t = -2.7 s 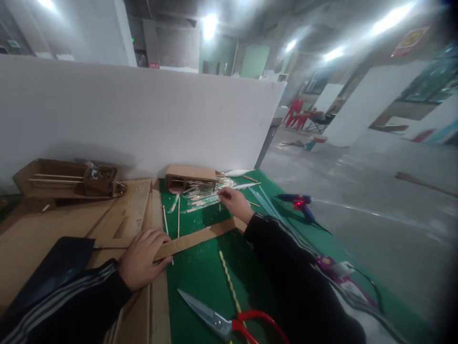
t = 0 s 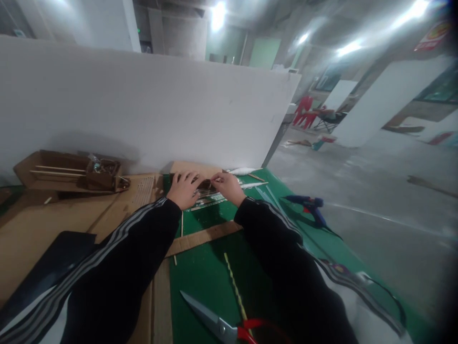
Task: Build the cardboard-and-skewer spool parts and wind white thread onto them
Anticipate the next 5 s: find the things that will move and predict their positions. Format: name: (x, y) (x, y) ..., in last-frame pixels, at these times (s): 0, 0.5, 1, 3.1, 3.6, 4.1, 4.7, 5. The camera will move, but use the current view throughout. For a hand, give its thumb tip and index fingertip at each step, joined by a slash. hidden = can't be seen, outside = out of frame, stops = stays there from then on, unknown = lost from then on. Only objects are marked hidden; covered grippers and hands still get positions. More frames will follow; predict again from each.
long open-sided cardboard box frame: (196, 173) (196, 173) (198, 178) (200, 181) stops
left hand: (199, 192)/(205, 179) (200, 195)/(206, 183) (199, 197)/(207, 183) (207, 188)/(207, 180) (208, 188)/(207, 180) (208, 189)/(207, 181) (205, 198)/(203, 193) (199, 208)/(199, 200)

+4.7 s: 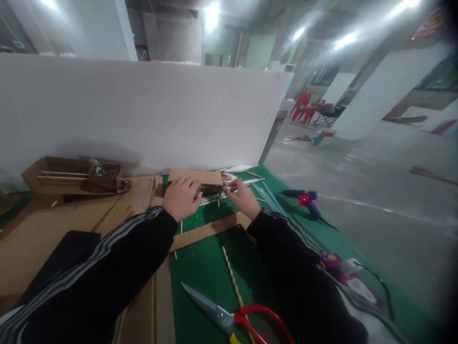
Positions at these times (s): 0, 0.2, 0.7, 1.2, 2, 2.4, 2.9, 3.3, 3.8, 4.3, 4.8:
short wooden skewer: (219, 199) (219, 200) (218, 200) (228, 204) (226, 200) (212, 198) (192, 202) stops
left hand: (200, 194)/(198, 190) (196, 204)/(195, 198) (197, 206)/(197, 200) unknown
right hand: (225, 189)/(227, 185) (224, 193)/(226, 188) (218, 205)/(219, 201) (232, 210)/(231, 215) (230, 208)/(229, 215) (218, 206)/(215, 210) (196, 209)/(195, 214) (199, 210)/(200, 215) stops

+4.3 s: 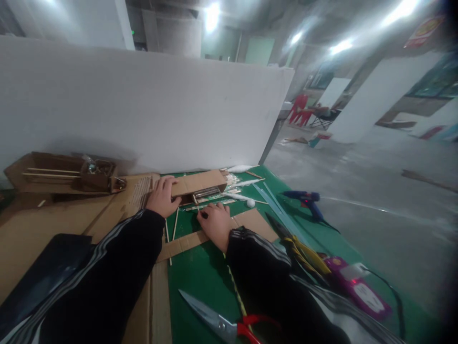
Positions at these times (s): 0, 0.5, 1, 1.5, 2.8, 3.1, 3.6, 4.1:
left hand: (176, 196)/(178, 183) (176, 196)/(179, 183) (177, 196)/(179, 182) (179, 196)/(179, 181) (178, 197)/(180, 181) (179, 196)/(180, 180) (177, 198)/(181, 177) (159, 230)/(166, 225)
right hand: (201, 211)/(202, 218) (201, 210)/(203, 216) (201, 211)/(203, 217) (200, 210)/(202, 215) (198, 211)/(200, 214) (196, 211)/(200, 213) (199, 210)/(202, 213) (207, 242)/(203, 233)

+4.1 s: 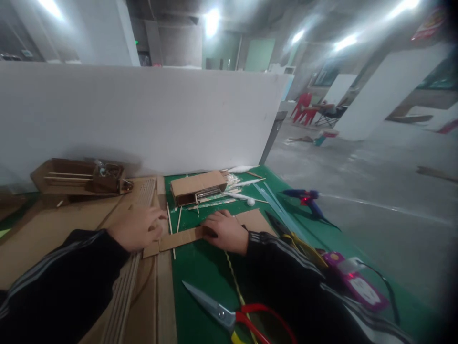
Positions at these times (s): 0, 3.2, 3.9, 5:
L-shaped cardboard strip: (206, 231) (263, 271) (199, 279) (207, 254)
scissors with red and yellow handles: (223, 315) hidden outside outside
left hand: (163, 224)/(169, 220) outside outside (160, 315)/(159, 315)

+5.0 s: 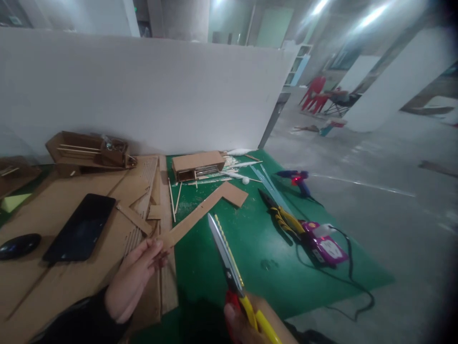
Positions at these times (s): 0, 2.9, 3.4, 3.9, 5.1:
L-shaped cardboard strip: (203, 208) (233, 207) (223, 208) (210, 187) (210, 187)
scissors with red and yellow handles: (235, 279) hidden (195, 292) (193, 287) (215, 205)
small cardboard square: hidden hidden hidden (157, 247) (198, 189)
left hand: (165, 242)/(164, 245) (163, 250)/(153, 241) (158, 247)/(151, 240) (151, 246)/(148, 234) (196, 185)/(193, 194)

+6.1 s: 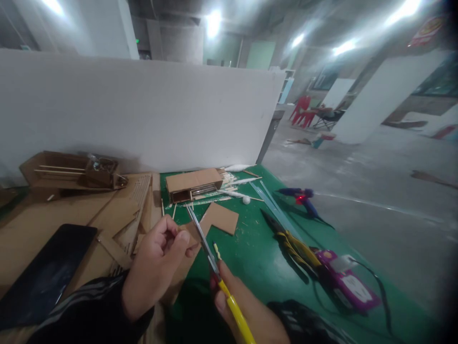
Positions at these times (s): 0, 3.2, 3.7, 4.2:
left hand: (188, 229)/(179, 242) (192, 234)/(193, 242) stops

